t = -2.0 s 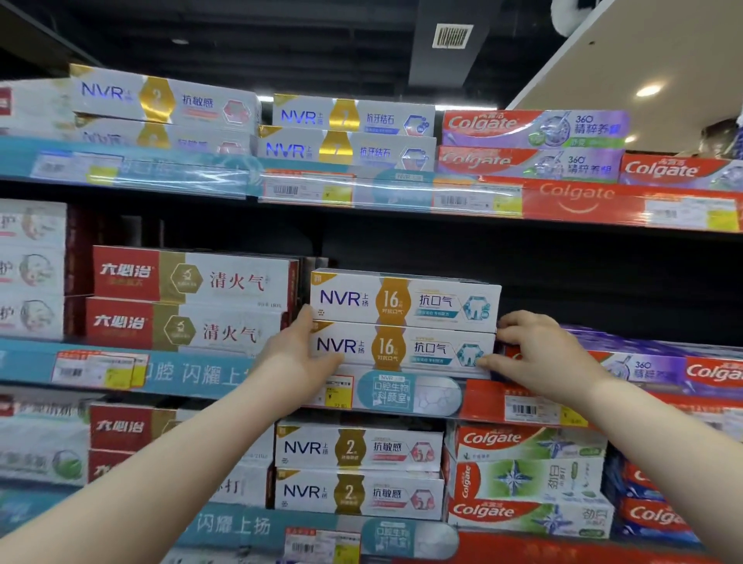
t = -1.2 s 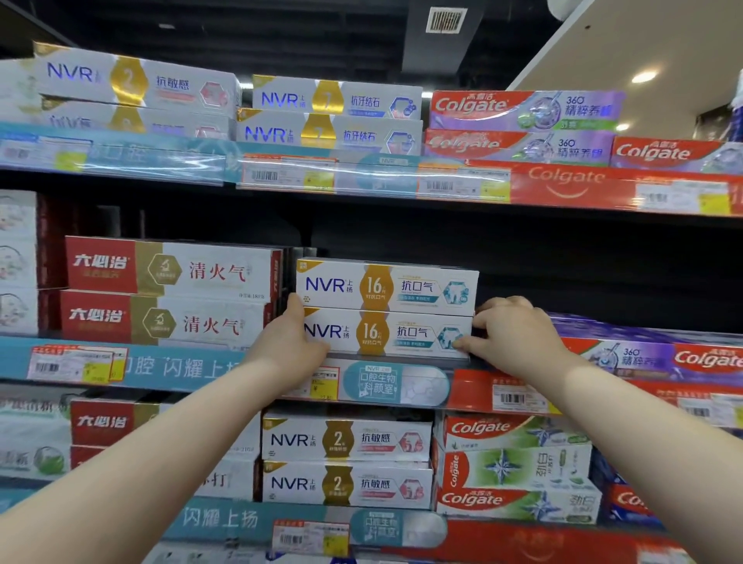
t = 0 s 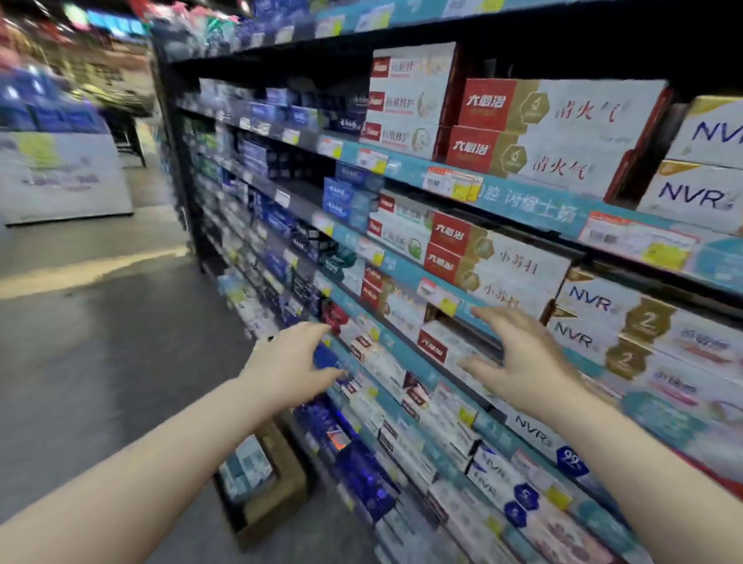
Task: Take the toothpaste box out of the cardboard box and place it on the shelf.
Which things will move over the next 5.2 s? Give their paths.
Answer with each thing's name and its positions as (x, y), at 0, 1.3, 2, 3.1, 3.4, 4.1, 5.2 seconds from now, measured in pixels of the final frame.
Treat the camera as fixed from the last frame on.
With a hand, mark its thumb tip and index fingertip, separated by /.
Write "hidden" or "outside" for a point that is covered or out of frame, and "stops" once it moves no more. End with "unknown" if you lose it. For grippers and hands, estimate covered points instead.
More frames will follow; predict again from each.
white NVR toothpaste box: (254, 458) (254, 458) (254, 458) (254, 458) (260, 455) (274, 459) (249, 340)
white NVR toothpaste box: (244, 465) (244, 465) (244, 465) (244, 465) (244, 465) (254, 467) (224, 352)
left hand: (346, 362)/(333, 316) (144, 363)/(151, 350) (221, 398)/(232, 393) (242, 446)/(251, 443) (243, 443)/(251, 440) (244, 462)/(262, 453) (210, 343)/(233, 347)
right hand: (455, 353)/(469, 301) (213, 374)/(238, 365) (257, 419)/(275, 416) (251, 475)/(273, 467) (257, 474)/(272, 470) (269, 479)/(287, 475) (239, 374)/(247, 351)

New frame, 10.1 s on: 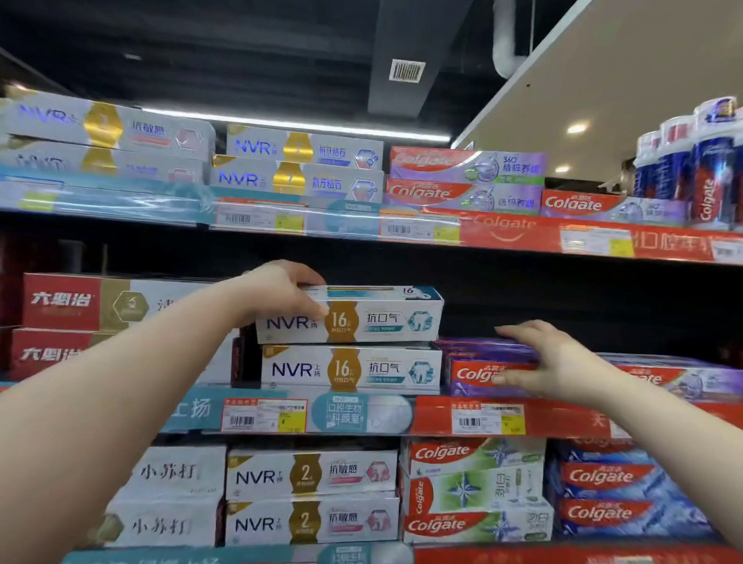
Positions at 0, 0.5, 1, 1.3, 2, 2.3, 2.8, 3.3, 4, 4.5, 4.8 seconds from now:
white NVR toothpaste box: (351, 369) (351, 369) (351, 369) (354, 367) (352, 368) (354, 368) (369, 372) (369, 372) hidden hidden hidden
white NVR toothpaste box: (349, 314) (353, 323) (354, 323) (356, 322) (354, 323) (355, 322) (372, 330) hidden hidden hidden hidden
left hand: (328, 316)/(329, 287) (335, 309)/(346, 298) (338, 312)/(328, 260) (310, 363)/(274, 314) (300, 370)/(279, 334) (300, 368)/(280, 327) (235, 473)/(186, 402) unknown
right hand: (487, 380)/(491, 325) (480, 379)/(485, 325) (459, 374)/(463, 323) (421, 373)/(429, 341) (410, 366)/(424, 355) (415, 369)/(432, 345) (377, 429)/(379, 372) outside unknown

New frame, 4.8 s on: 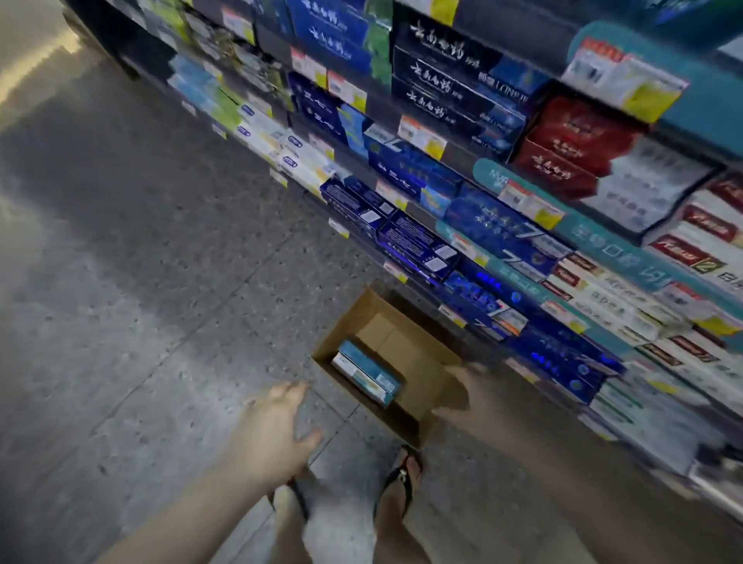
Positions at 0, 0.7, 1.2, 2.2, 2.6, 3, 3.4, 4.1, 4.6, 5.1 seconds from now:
teal and white NVR toothpaste box: (370, 367) (370, 367) (370, 367) (403, 357) (403, 357) (412, 346) (463, 312) hidden hidden hidden
white NVR toothpaste box: (361, 380) (361, 380) (361, 380) (367, 386) (370, 379) (371, 368) (384, 352) hidden hidden hidden
left hand: (329, 420)/(311, 372) (343, 356)/(346, 338) (349, 361)/(354, 350) (350, 380)/(365, 362) (352, 368)/(364, 358) (344, 362)/(358, 344) (334, 346)/(366, 307) unknown
right hand: (430, 403)/(446, 359) (380, 376)/(392, 361) (377, 386)/(390, 365) (408, 382)/(420, 365) (408, 382)/(420, 366) (420, 375)/(433, 354) (468, 375)/(485, 328) unknown

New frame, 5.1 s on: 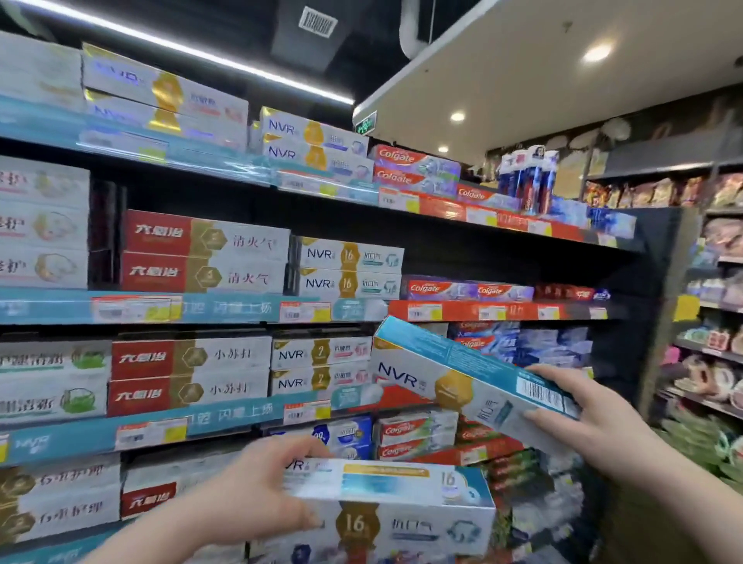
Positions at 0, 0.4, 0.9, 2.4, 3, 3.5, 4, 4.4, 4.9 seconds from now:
teal and white NVR toothpaste box: (474, 385) (417, 295) (367, 283) (355, 285) stops
white NVR toothpaste box: (377, 508) (387, 379) (375, 344) (360, 353) (388, 277) (369, 253) (359, 257) stops
left hand: (324, 507)/(342, 461) (347, 390)/(351, 360) (342, 370)/(332, 334) (326, 384)/(323, 349) (364, 305)/(352, 274) (344, 256)/(346, 239) (338, 251)/(332, 233) (338, 250)/(328, 225) (332, 276)/(316, 266)
right hand: (513, 415)/(512, 372) (449, 303)/(444, 283) (394, 279)/(384, 261) (380, 278)/(371, 265) (396, 278)/(389, 252) (426, 290)/(419, 256) (421, 291)/(414, 258) (414, 290)/(408, 259) (393, 275)/(393, 277)

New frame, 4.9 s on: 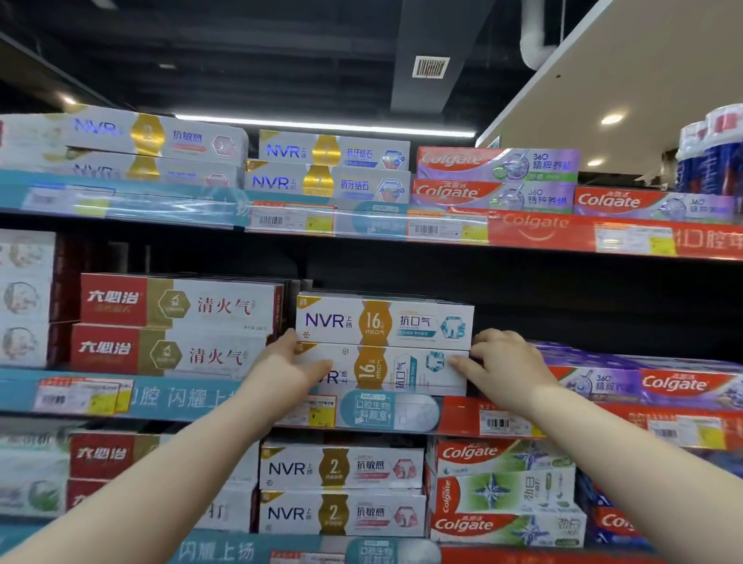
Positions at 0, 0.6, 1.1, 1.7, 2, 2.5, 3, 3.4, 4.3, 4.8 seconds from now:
teal and white NVR toothpaste box: (381, 369) (379, 367) (373, 368) (373, 369) (373, 368) (377, 369) (398, 377) (398, 377) hidden hidden
white NVR toothpaste box: (384, 321) (382, 322) (377, 322) (376, 321) (375, 323) (379, 321) (398, 328) (398, 328) hidden hidden
left hand: (332, 355)/(318, 336) (321, 363)/(303, 329) (311, 368)/(305, 340) (311, 374)/(304, 340) (306, 374)/(309, 349) (315, 372)/(305, 340) (214, 541)/(188, 479) outside unknown
right hand: (446, 352)/(457, 352) (440, 359)/(455, 363) (434, 355)/(454, 346) (433, 353)/(451, 354) (434, 354)/(450, 354) (443, 357)/(466, 336) (353, 500)/(352, 418) outside unknown

